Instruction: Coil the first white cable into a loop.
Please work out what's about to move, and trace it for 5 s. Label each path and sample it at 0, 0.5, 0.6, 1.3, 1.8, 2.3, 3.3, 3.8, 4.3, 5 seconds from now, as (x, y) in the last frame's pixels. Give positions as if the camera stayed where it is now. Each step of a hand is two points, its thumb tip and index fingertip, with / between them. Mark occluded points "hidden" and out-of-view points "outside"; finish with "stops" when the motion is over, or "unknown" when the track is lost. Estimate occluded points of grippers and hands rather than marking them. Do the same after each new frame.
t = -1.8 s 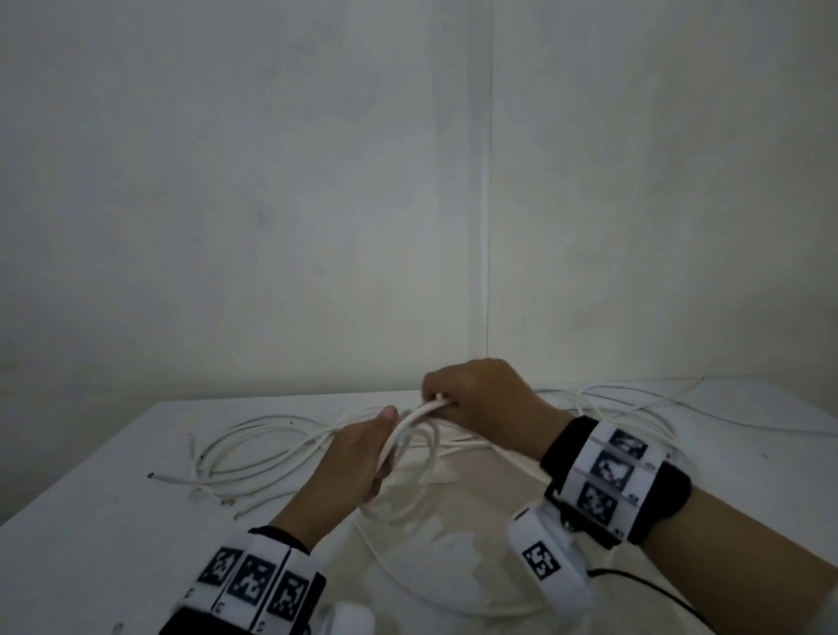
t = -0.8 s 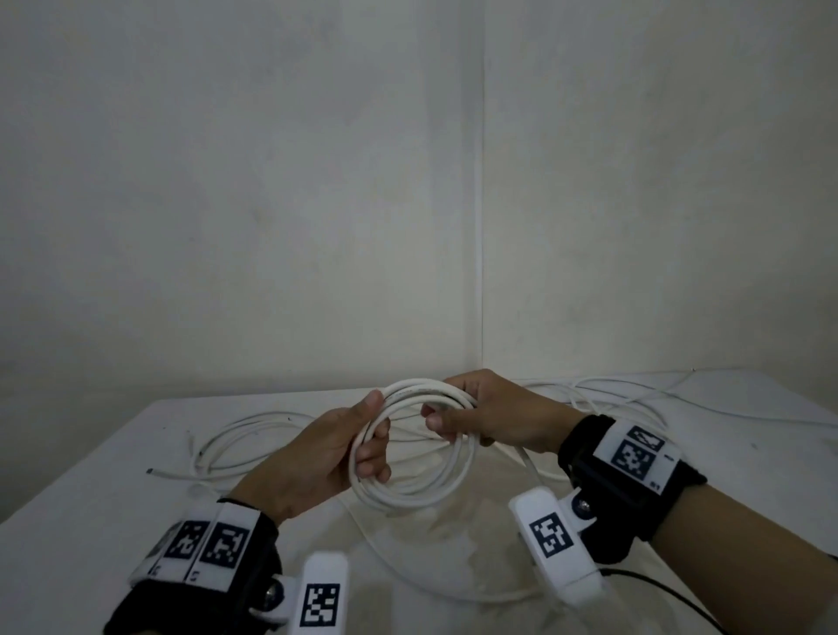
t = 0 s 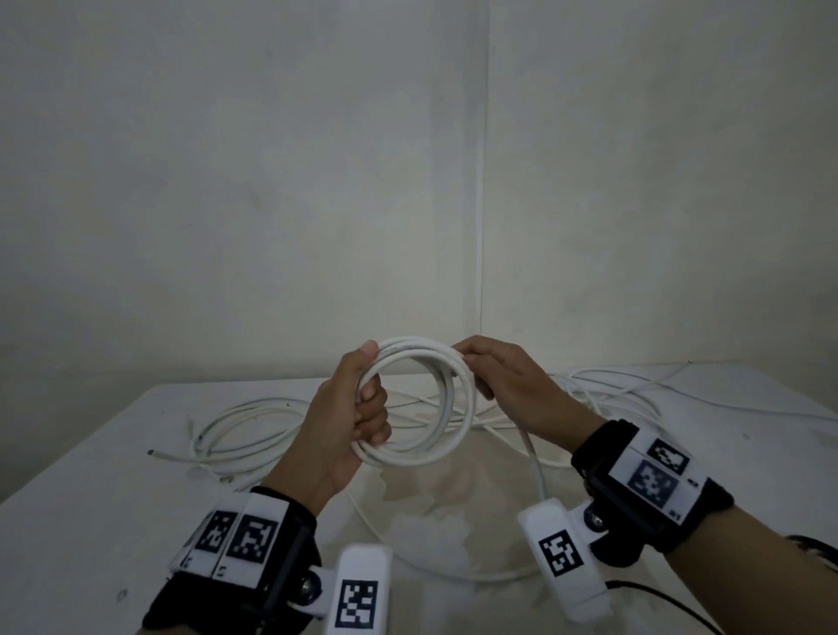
first white cable: (414, 401) (414, 410) (412, 410) (418, 412) (422, 418) (416, 414) (407, 405) (392, 417) (386, 410) (436, 451)
left hand: (373, 340)/(364, 396) (368, 352)/(358, 412) (369, 356)/(361, 414) (381, 360)/(373, 415) (379, 359)/(373, 413) (367, 356)/(365, 410) (359, 363)/(361, 411) (347, 369)/(343, 416) (335, 358)/(336, 419) (407, 398)/(419, 422)
right hand: (462, 349)/(442, 368) (446, 349)/(438, 376) (444, 349)/(431, 366) (430, 388)/(424, 383) (428, 386)/(402, 401) (423, 408)/(414, 410) (428, 403)/(432, 391) (431, 418)/(450, 426) (429, 409)/(426, 394) (436, 403)/(442, 410)

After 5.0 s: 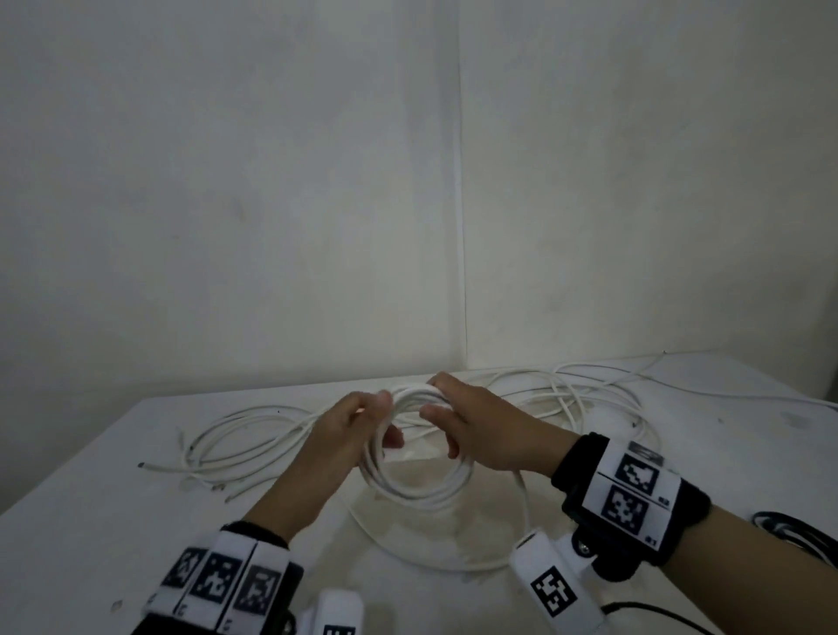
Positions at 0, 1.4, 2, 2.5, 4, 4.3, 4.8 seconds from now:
first white cable: (418, 446) (444, 455) (448, 431) (468, 460) (476, 456) (480, 460) (483, 453)
left hand: (387, 397)/(402, 420) (413, 369)/(438, 427) (398, 377)/(412, 424) (429, 379)/(444, 435) (459, 382)/(459, 434) (468, 391)/(464, 440) (463, 384)/(467, 432)
right hand: (416, 401)/(423, 408) (432, 385)/(439, 403) (467, 340)/(452, 391) (464, 364)/(455, 400) (474, 418)/(452, 380) (486, 424)/(453, 389) (481, 394)/(455, 391)

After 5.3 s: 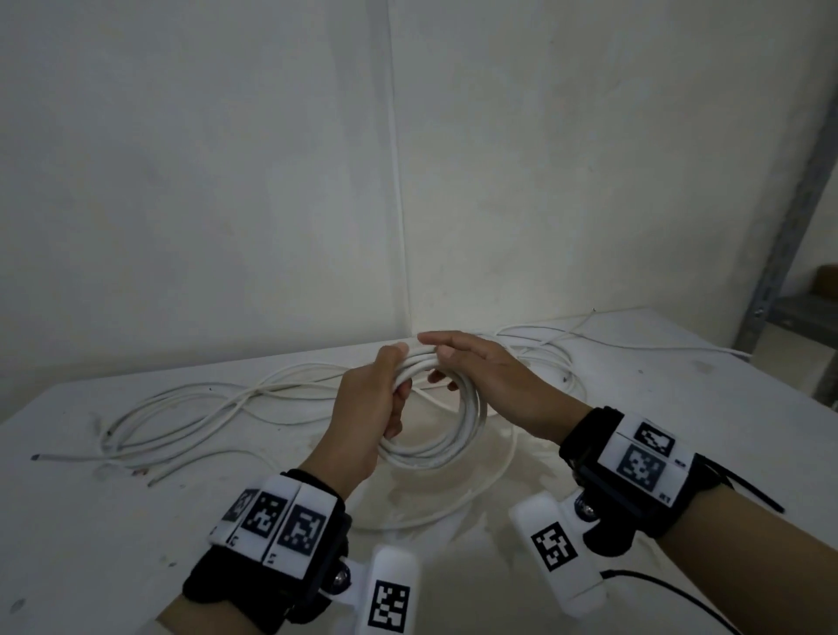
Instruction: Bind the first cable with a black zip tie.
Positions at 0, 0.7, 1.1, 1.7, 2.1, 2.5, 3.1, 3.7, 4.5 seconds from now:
first white cable: (431, 410) (501, 440) (523, 433) (503, 416) (463, 416) (417, 406) (395, 416) (394, 419) (397, 424)
black zip tie: hidden (645, 500) (640, 477) (622, 445) (531, 443) (450, 418) (418, 418) (392, 368) (393, 371)
left hand: (403, 343)/(408, 390) (489, 370)/(490, 414) (509, 365)/(512, 410) (487, 350)/(489, 394) (442, 352)/(446, 396) (390, 347)/(402, 388) (378, 356)/(394, 381) (368, 351)/(389, 353) (368, 350)/(392, 364)
right hand: (437, 345)/(410, 336) (657, 473)/(655, 459) (691, 495)/(674, 486) (649, 418)/(639, 430) (517, 411)/(524, 407) (444, 404)/(452, 401) (400, 381)/(429, 385) (387, 387)/(378, 388) (393, 371)/(395, 392)

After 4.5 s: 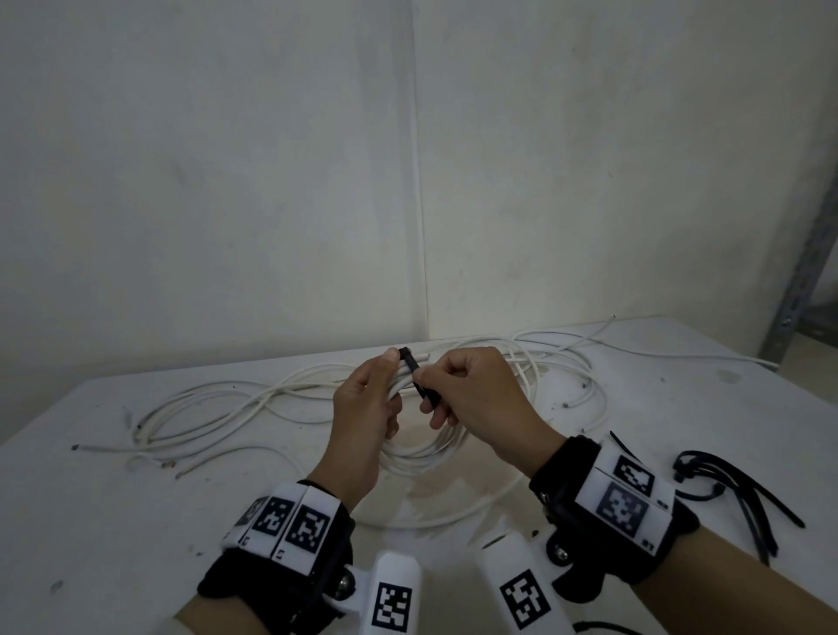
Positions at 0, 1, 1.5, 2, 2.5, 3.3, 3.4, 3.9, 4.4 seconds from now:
first white cable: (419, 423) (416, 432) (423, 439) (432, 445) (430, 444) (374, 428) (362, 425) (280, 443) (211, 456)
black zip tie: (415, 371) (410, 363) (421, 389) (438, 367) (437, 360) (378, 359) (370, 359) (292, 370) (236, 384)
left hand: (391, 349)/(415, 363) (400, 355)/(418, 369) (409, 366)/(424, 380) (432, 373)/(439, 391) (434, 368)/(427, 398) (318, 349)/(370, 382) (307, 357)/(358, 398) (242, 369)/(263, 415) (184, 419)/(204, 400)
right hand: (416, 370)/(418, 391) (409, 369)/(420, 370) (405, 352)/(404, 369) (434, 315)/(435, 332) (425, 338)/(436, 354) (397, 340)/(391, 381) (390, 338)/(385, 381) (316, 348)/(308, 404) (264, 377)/(261, 420)

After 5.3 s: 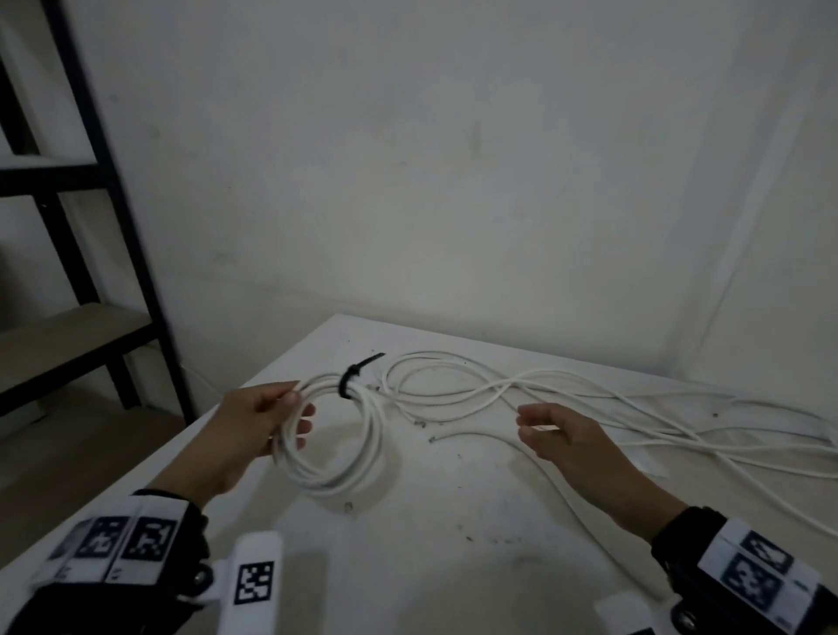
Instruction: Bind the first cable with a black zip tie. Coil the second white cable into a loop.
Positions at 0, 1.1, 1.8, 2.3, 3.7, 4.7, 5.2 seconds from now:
first white cable: (330, 433) hidden (326, 467) stops
black zip tie: (354, 372) hidden (348, 424) stops
second white cable: (583, 524) (584, 531) (569, 446) (602, 393) (595, 380) (602, 419) (612, 421)
left hand: (295, 393)/(309, 384) (364, 365)/(351, 376) (578, 436)/(556, 445) (557, 380)/(553, 408) (658, 320)/(675, 333) (743, 359)/(766, 412) (712, 361)/(729, 395)
right hand: (516, 425)/(512, 406) (557, 498)/(560, 481) (676, 461)/(674, 472) outside/(834, 428) (778, 417)/(754, 414) (794, 360)/(768, 381) (773, 369)/(769, 400)

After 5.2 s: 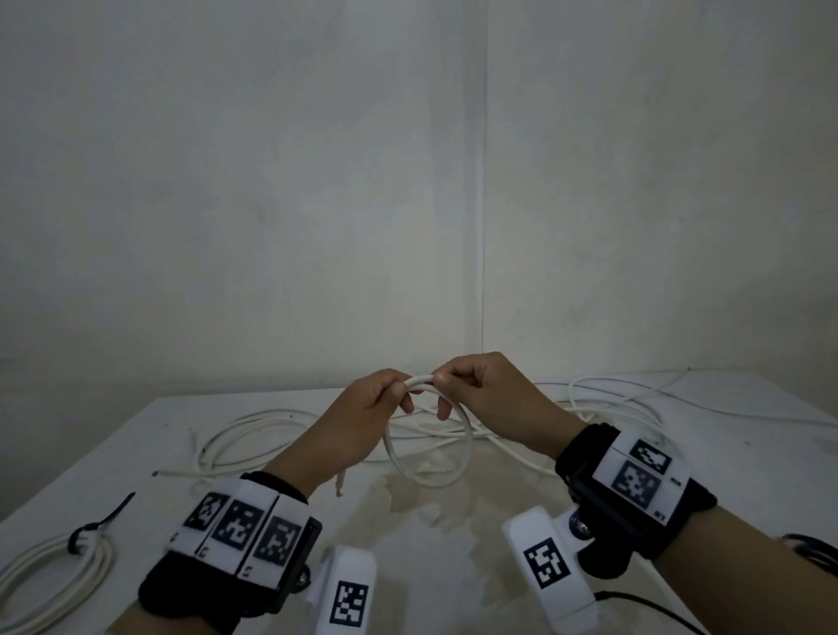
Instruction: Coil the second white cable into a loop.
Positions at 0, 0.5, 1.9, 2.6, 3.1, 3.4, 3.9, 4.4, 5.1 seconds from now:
second white cable: (428, 432) (439, 421) (427, 418) (450, 425) (432, 421) (372, 412) (344, 414) (372, 413) (400, 444)
left hand: (401, 375)/(414, 399) (412, 372)/(416, 388) (395, 398)/(390, 400) (407, 399)/(424, 442) (392, 380)/(404, 412) (331, 374)/(338, 403) (318, 374)/(317, 405) (359, 371)/(364, 404) (395, 393)/(404, 436)
right hand: (433, 372)/(426, 397) (440, 363)/(439, 387) (447, 374)/(447, 396) (473, 375)/(471, 395) (462, 380)/(462, 397) (507, 379)/(504, 387) (488, 413)/(477, 415) (392, 433)/(397, 436) (421, 380)/(423, 384)

